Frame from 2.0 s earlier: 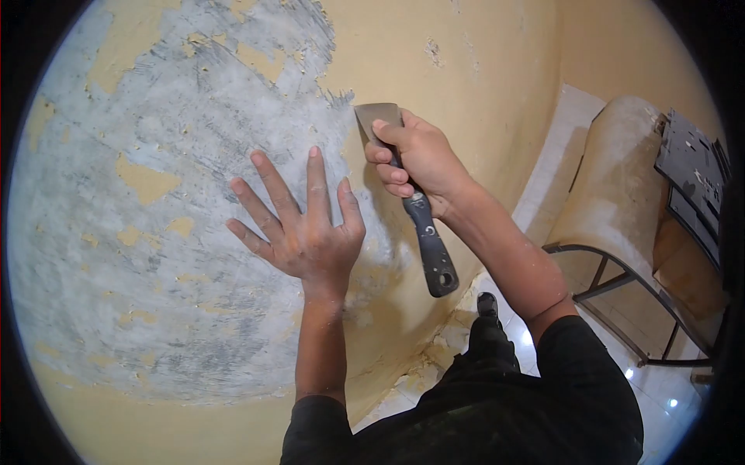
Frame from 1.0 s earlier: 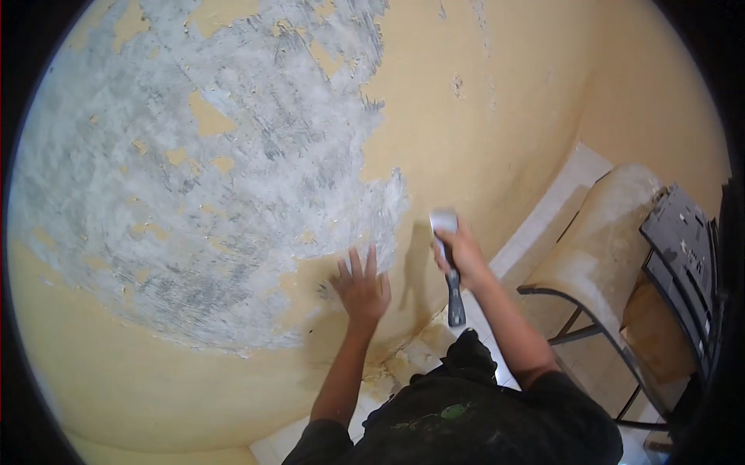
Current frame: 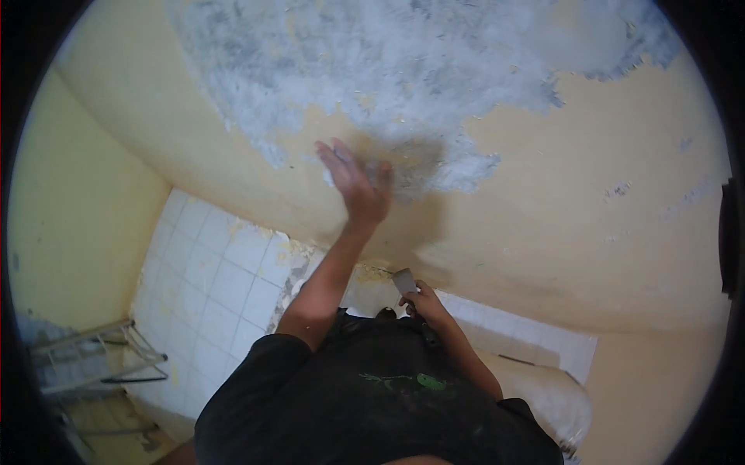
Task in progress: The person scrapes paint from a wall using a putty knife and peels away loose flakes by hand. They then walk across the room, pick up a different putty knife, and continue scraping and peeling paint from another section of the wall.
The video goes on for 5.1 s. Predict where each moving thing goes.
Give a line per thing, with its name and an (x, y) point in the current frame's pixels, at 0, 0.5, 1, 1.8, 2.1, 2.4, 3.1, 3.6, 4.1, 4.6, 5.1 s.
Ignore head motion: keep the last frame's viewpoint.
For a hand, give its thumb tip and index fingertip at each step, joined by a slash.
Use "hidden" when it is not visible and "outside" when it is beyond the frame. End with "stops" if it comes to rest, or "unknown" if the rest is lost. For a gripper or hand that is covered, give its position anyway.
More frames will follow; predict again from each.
putty knife with black handle: (414, 305) (432, 307) (437, 308) (453, 320) stops
left hand: (388, 165)/(332, 142) (382, 170)/(332, 161) (389, 200)/(357, 188) (347, 178)/(357, 191) (350, 178)/(358, 191) (351, 177)/(359, 191) (350, 178)/(360, 188) (350, 179)/(359, 188) (352, 176)/(362, 185) (355, 178)/(364, 186) (356, 182)/(357, 190)
right hand: (403, 292)/(403, 286) (420, 296)/(427, 285) (427, 296)/(436, 284) (450, 302)/(445, 304) (452, 300)/(447, 301) (452, 299)/(447, 300) (449, 299)/(445, 300) (447, 299)/(442, 301) (450, 303)/(444, 305) stops

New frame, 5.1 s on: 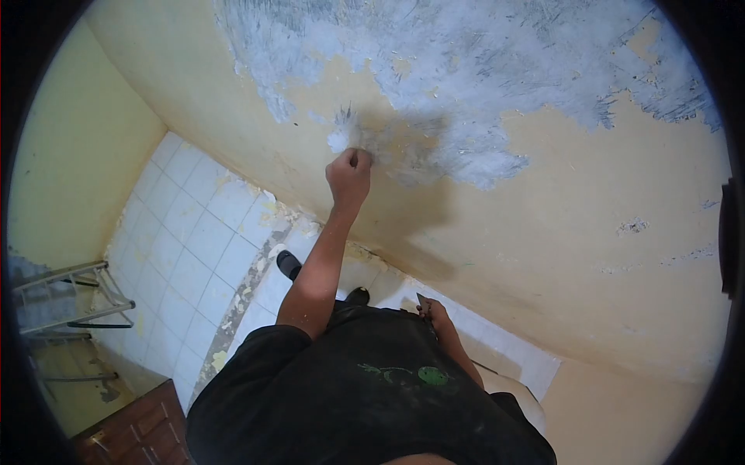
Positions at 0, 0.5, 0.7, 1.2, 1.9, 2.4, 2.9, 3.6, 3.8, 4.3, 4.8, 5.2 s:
putty knife with black handle: (426, 313) (426, 314) (426, 314) (424, 311) (426, 311) (409, 288) (338, 204) (351, 181) (350, 181) (350, 177) (319, 200) (293, 183)
left hand: (362, 152)/(361, 162) (359, 151)/(362, 154) (361, 151)/(363, 153) (359, 152)/(361, 157) (358, 145)/(361, 161) (335, 140)/(333, 151) (323, 61)/(284, 8) (326, 68)/(293, 23) (326, 69)/(294, 24) unknown
right hand: (426, 299)/(419, 301) (427, 303)/(420, 303) (427, 302)/(420, 304) (425, 301)/(418, 303) (427, 299)/(419, 300) (410, 269)/(408, 273) (359, 187)/(356, 185) (355, 168)/(360, 175) (354, 167)/(360, 173) (351, 168)/(357, 174) (344, 182)/(347, 184) (328, 167)/(324, 165)

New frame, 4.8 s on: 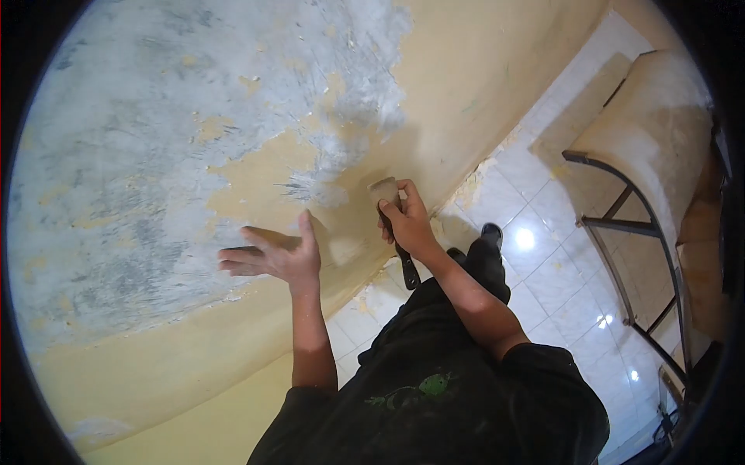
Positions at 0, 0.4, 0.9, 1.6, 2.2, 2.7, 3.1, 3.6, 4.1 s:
putty knife with black handle: (396, 232) (370, 258) (341, 250) (345, 248) (346, 248) (346, 252) (349, 251) (340, 259) (309, 280)
left hand: (305, 214)/(236, 229) (300, 249)/(291, 247) (349, 249)/(342, 251) (347, 238)/(341, 250) (347, 238)/(344, 248) (350, 240)/(345, 251) (351, 237)/(347, 248) (344, 253)/(338, 261) (309, 287)/(309, 285)
right hand: (381, 200)/(384, 196) (358, 216)/(356, 218) (354, 206)/(348, 208) (356, 198)/(352, 202) (355, 198)/(351, 201) (354, 200)/(350, 203) (355, 195)/(351, 199) (372, 232)/(360, 236) (471, 323)/(473, 324)

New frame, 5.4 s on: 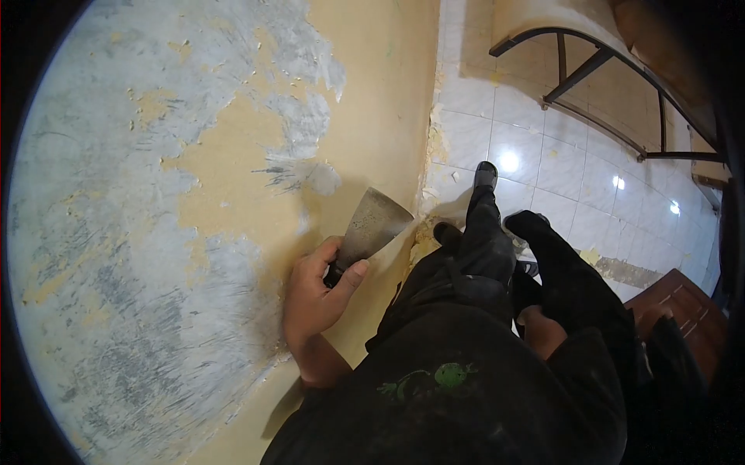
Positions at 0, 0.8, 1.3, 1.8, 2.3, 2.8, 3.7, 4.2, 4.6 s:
putty knife with black handle: (346, 260) (425, 285) (433, 263) (452, 244) (426, 250) (481, 256) (427, 266) (422, 250) (424, 254)
left hand: (366, 266)/(349, 252) (433, 288)/(421, 295) (443, 263)/(435, 274) (461, 243)/(451, 253) (431, 246)/(425, 259) (488, 256)/(483, 263) (435, 268)/(425, 271) (428, 252)/(425, 257) (432, 253)/(429, 259)
right hand: (543, 295)/(542, 294) (512, 254)/(510, 255) (541, 323)/(537, 324) (554, 344)/(552, 336) (628, 331)/(633, 323) (528, 276)/(525, 277) (470, 314)/(470, 312) (465, 322)/(466, 323) (527, 206)/(523, 207)

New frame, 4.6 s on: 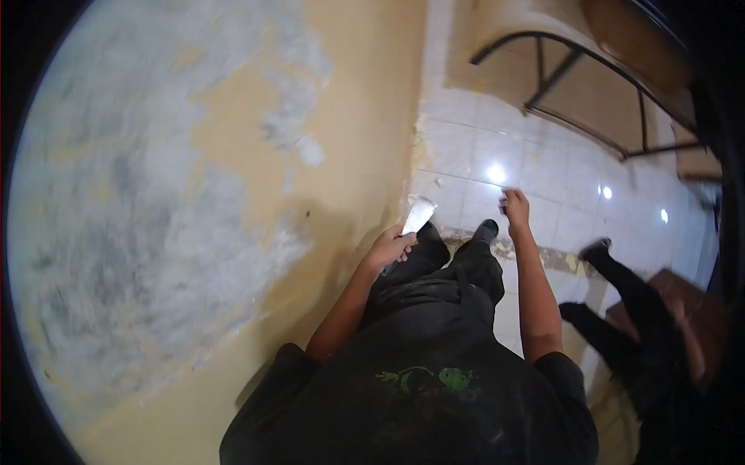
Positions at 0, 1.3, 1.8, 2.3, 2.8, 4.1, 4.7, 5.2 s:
putty knife with black handle: (404, 236) (309, 269) (313, 275) (317, 277) stops
left hand: (412, 235)/(409, 242) (316, 272)/(321, 264) (324, 281)/(320, 268) (330, 287)/(322, 276) (331, 291)/(326, 274) (337, 287)/(328, 272) (337, 286)/(330, 266) (340, 289)/(328, 278)
right hand: (505, 193)/(500, 195) (317, 133)/(317, 130) (329, 129)/(331, 124) (322, 136)/(326, 130) (321, 141)/(321, 137) (321, 139)/(323, 137) stops

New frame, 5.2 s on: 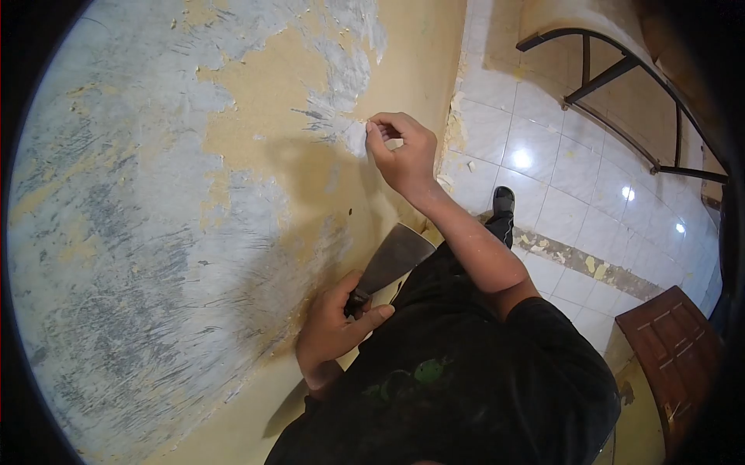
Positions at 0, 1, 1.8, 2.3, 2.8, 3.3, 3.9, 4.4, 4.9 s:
putty knife with black handle: (365, 291) (368, 285) (370, 281) (371, 281) (372, 280) (372, 280) (378, 272) (404, 224) (406, 204)
left hand: (388, 309)/(373, 291) (392, 300)/(374, 285) (394, 291)/(377, 278) (395, 291)/(379, 278) (396, 290)/(379, 277) (396, 289)/(379, 276) (378, 274)/(378, 273) (401, 218)/(402, 230) (397, 185)/(402, 201)
right hand: (374, 125)/(375, 120) (372, 127)/(375, 133) (375, 134)/(377, 145) (383, 147)/(385, 158) (381, 153)/(385, 163) (385, 134)/(383, 143) (412, 144)/(404, 153) (393, 181)/(390, 178) (388, 146)/(381, 146)

